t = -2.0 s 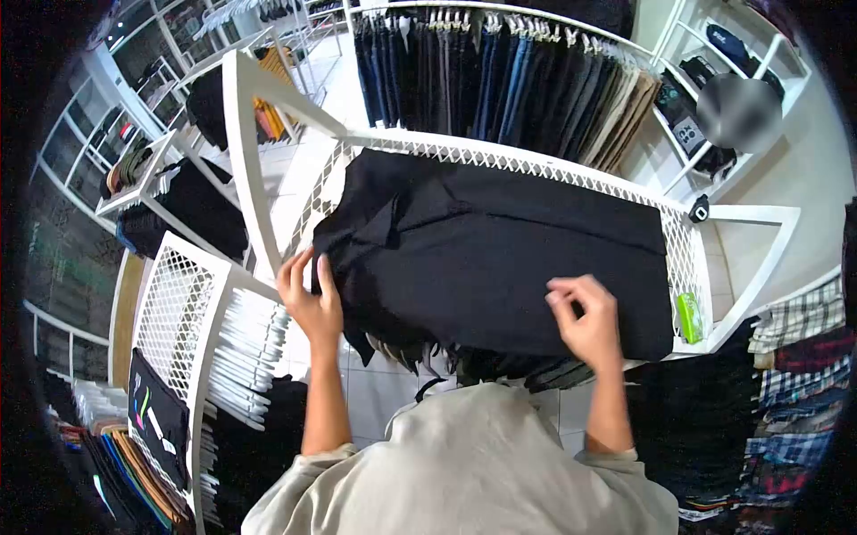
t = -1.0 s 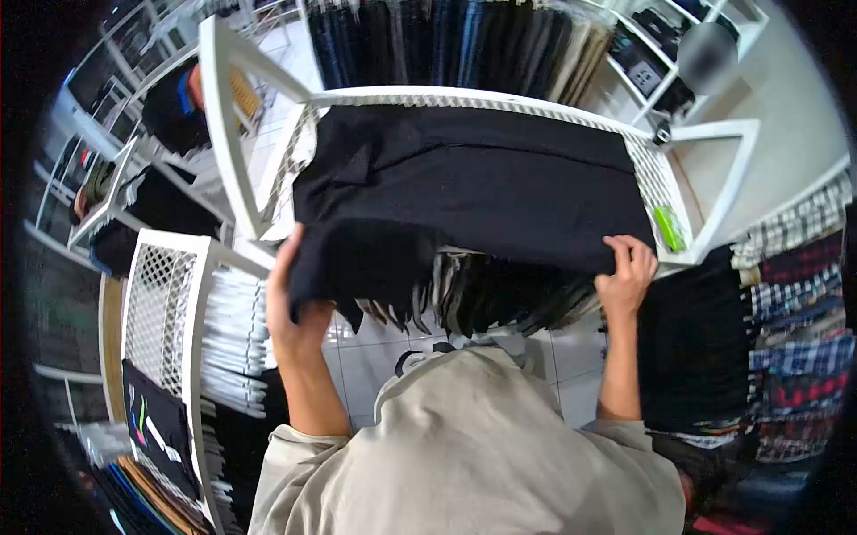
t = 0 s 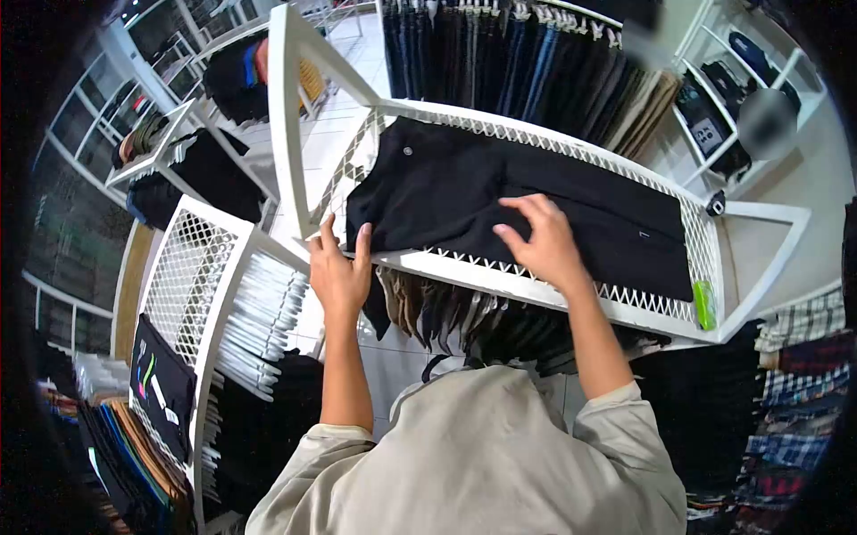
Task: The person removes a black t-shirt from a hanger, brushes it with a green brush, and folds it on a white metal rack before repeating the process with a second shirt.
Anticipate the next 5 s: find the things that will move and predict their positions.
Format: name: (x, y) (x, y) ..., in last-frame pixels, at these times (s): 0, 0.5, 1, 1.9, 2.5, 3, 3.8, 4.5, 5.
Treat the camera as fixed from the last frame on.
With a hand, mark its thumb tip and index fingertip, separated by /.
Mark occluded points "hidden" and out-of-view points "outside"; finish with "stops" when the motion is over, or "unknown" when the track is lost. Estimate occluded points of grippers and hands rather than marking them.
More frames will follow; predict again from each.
black t-shirt with pink print: (509, 207) (505, 206) (535, 216) (589, 228) (574, 211) (466, 180) (425, 192) (444, 173) (539, 95)
left hand: (363, 228)/(331, 217) (354, 221)/(342, 230) (521, 293)/(513, 285) (685, 304)/(687, 288) (641, 243)/(635, 246) (385, 201)/(397, 208) (365, 226)/(340, 235) (366, 216)/(344, 226) (440, 159)/(432, 112)
right hand: (501, 229)/(508, 202) (479, 266)/(492, 236) (648, 290)/(662, 281) (669, 205)/(669, 196) (658, 148)/(652, 154) (470, 81)/(473, 81) (397, 130)/(411, 120) (480, 71)/(475, 64) (644, 101)/(653, 59)

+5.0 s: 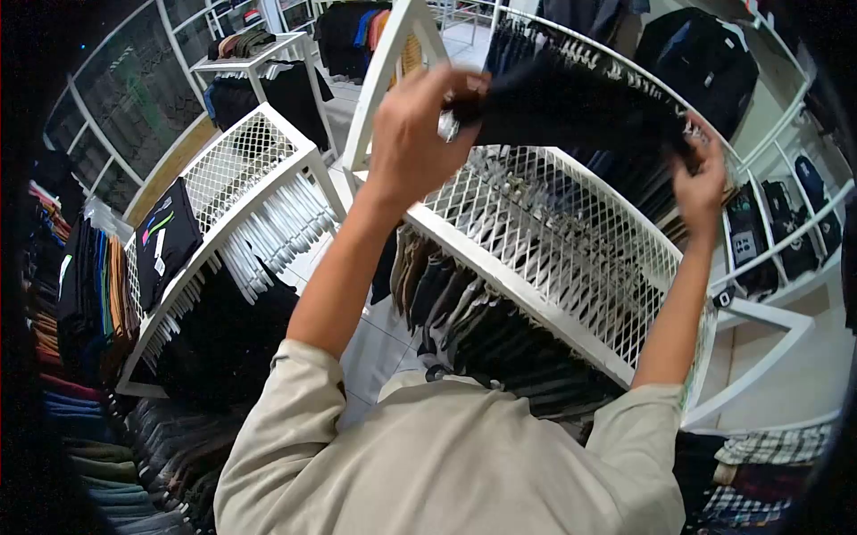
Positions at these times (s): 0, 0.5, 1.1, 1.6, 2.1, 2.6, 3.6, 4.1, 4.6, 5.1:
black t-shirt with pink print: (569, 107) (518, 240) (516, 232) (520, 234) (520, 233) (515, 236) (463, 291) (406, 302) (200, 238) (196, 229)
left hand: (479, 118)/(481, 79) (445, 312)/(451, 282) (444, 277)/(444, 275) (450, 282)/(447, 276) (453, 284)/(449, 279) (451, 280)/(449, 279) (399, 336)/(404, 303) (323, 318)/(329, 286) (116, 273)/(123, 256) (136, 266)/(146, 271)
right hand: (666, 151)/(682, 116) (599, 324)/(591, 310) (500, 311)/(496, 294) (509, 293)/(514, 282) (501, 292)/(508, 282) (584, 250)/(581, 260) (549, 356)/(533, 335) (446, 329)/(439, 300) (172, 212)/(172, 203) (178, 213)/(194, 209)

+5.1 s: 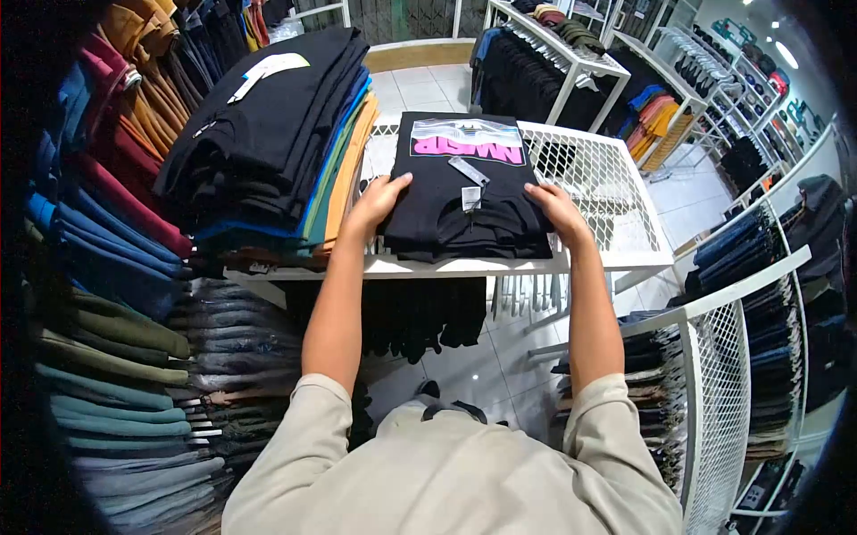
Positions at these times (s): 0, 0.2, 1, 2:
left hand: (411, 178)/(407, 189) (414, 161)/(407, 163) (411, 252)/(401, 230) (451, 313)/(463, 296)
right hand: (526, 187)/(529, 191) (518, 171)/(534, 172) (550, 233)/(566, 223) (473, 294)/(485, 279)

